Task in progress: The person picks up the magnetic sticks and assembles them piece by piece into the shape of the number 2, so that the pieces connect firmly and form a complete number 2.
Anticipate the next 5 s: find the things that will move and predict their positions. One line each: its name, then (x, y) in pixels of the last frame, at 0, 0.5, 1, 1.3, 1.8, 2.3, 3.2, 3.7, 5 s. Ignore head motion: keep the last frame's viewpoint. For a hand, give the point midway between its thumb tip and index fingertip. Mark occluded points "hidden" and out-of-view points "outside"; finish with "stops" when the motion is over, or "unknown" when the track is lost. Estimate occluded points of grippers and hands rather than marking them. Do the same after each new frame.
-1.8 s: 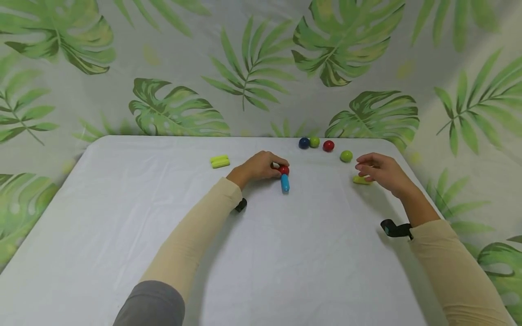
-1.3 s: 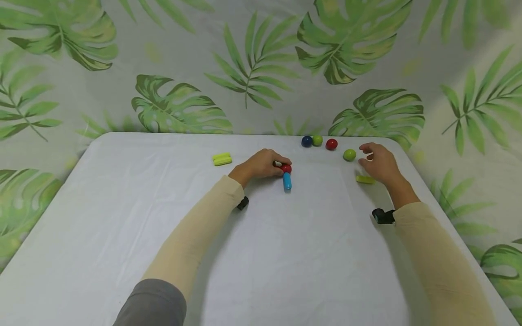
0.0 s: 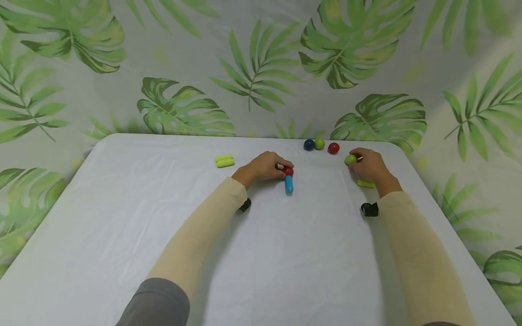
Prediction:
green magnetic ball: (351, 160) (339, 163) (337, 168) (336, 178) (330, 189) (308, 201) (297, 200) (293, 197) (289, 196)
right hand: (352, 160) (339, 163) (337, 168) (337, 177) (330, 188) (310, 199) (300, 197) (297, 195) (292, 195)

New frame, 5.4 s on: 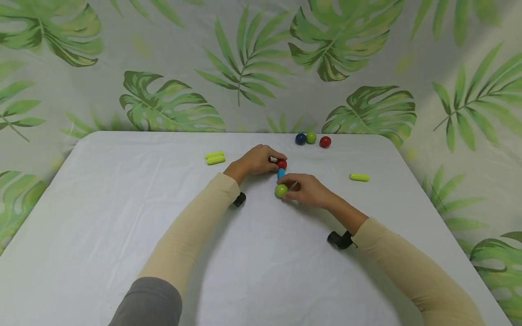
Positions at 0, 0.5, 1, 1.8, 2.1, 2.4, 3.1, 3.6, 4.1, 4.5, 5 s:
yellow-green magnetic stick: (216, 160) (216, 160) (216, 160) (216, 161) (216, 161) (216, 165) (219, 171) (248, 191) (253, 192) (258, 191) (267, 189)
left hand: (286, 164) (272, 154) (225, 154) (221, 161) (222, 163) (222, 165) (224, 171) (251, 189) (258, 192) (263, 192) (270, 190)

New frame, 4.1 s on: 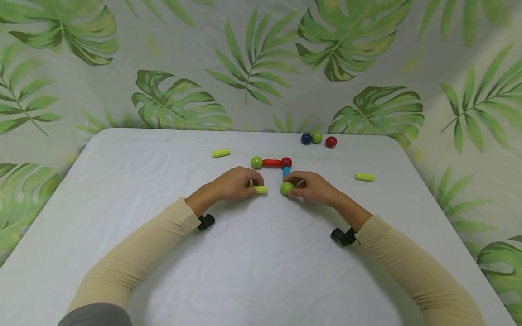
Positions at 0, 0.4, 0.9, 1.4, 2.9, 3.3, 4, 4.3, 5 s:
yellow-green magnetic stick: (259, 189) (264, 189) (272, 187) stops
left hand: (263, 190) (269, 189) (276, 187) (276, 188) (263, 176) (260, 160) stops

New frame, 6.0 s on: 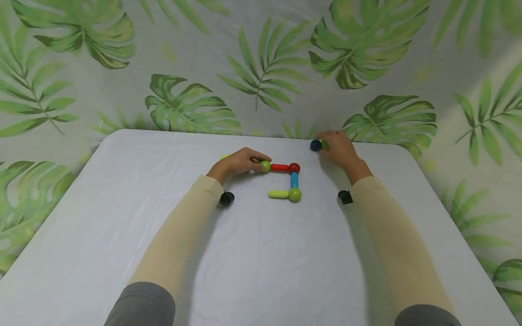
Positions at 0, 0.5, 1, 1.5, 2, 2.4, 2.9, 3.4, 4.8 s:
dark blue magnetic ball: (316, 145) (315, 148) (314, 155) (284, 188) (264, 198) stops
right hand: (321, 145) (318, 147) (317, 155) (288, 188) (267, 197) stops

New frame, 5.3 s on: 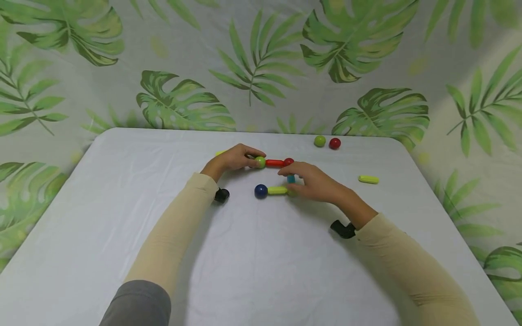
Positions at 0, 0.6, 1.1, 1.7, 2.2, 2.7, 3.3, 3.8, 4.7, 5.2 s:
yellow-green magnetic stick: (219, 153) (219, 153) (219, 153) (219, 153) (219, 153) (219, 153) (219, 153) (219, 153) (225, 155) (223, 165)
left hand: (267, 160) (266, 161) (267, 161) (267, 161) (268, 160) (257, 153) (221, 155) (221, 150) (229, 154) (229, 165)
right hand: (286, 181) (355, 168) (346, 178) (297, 191) (292, 190) stops

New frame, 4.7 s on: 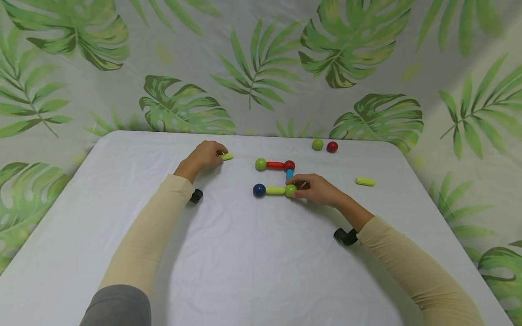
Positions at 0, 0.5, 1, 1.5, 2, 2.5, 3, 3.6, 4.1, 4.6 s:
yellow-green magnetic stick: (225, 157) (224, 166) (220, 171) (239, 191) (252, 205) (254, 205) stops
left hand: (229, 157) (229, 167) (226, 173) (245, 189) (257, 201) (259, 201) (261, 200) (261, 200) (261, 200) (256, 205)

